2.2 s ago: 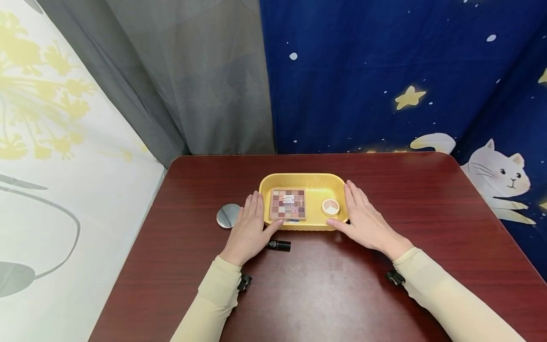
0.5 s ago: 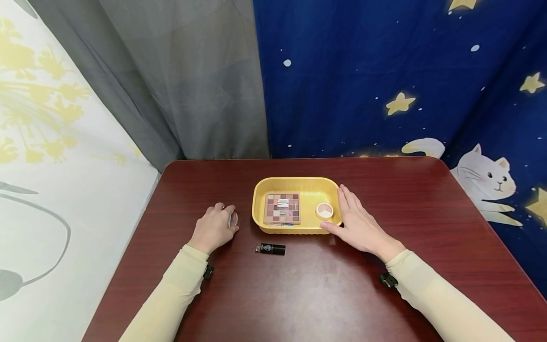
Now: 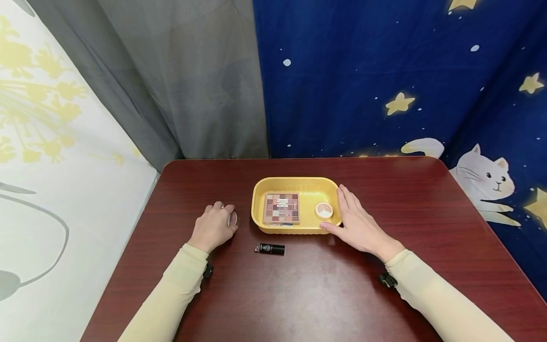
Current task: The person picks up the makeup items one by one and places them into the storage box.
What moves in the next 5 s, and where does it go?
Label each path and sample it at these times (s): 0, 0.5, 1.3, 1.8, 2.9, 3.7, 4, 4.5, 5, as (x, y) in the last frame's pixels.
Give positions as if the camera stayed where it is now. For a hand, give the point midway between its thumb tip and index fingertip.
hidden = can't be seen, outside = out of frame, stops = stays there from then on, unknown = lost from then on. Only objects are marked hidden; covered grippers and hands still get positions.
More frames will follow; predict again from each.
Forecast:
round silver compact mirror: (227, 219) (227, 216) (228, 200) (245, 192) (291, 200) (309, 201) (312, 199) stops
left hand: (228, 218) (228, 215) (230, 199) (248, 191) (289, 204) (307, 205) (310, 204) (313, 204) (314, 203)

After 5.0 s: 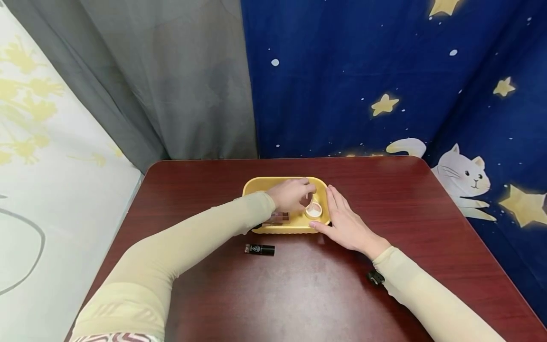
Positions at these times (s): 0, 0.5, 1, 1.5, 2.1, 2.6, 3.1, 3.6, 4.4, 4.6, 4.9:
left hand: (304, 203) (303, 202) (309, 205) (306, 210) (304, 206) (303, 204) (296, 202) (289, 208) (281, 233) (277, 241) (271, 251)

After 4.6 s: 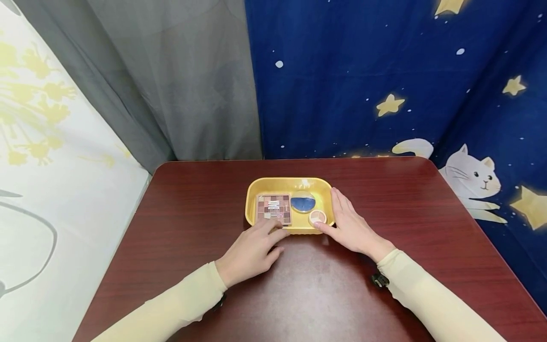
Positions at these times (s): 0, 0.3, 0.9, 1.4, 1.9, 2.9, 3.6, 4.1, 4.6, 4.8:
black lipstick tube: hidden hidden (272, 252) (270, 251) (271, 251) (283, 242) (294, 217) (298, 206) (303, 210) (304, 213)
left hand: (281, 242) (275, 251) (266, 256) (264, 251) (261, 251) (278, 244) (293, 219) (296, 208) (298, 211) (299, 214)

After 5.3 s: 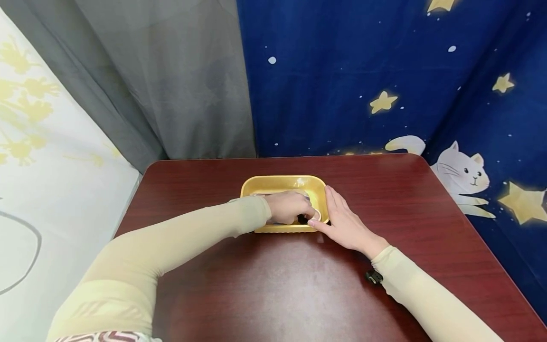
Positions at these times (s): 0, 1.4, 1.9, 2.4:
left hand: (296, 219) (296, 215) (295, 208) unknown

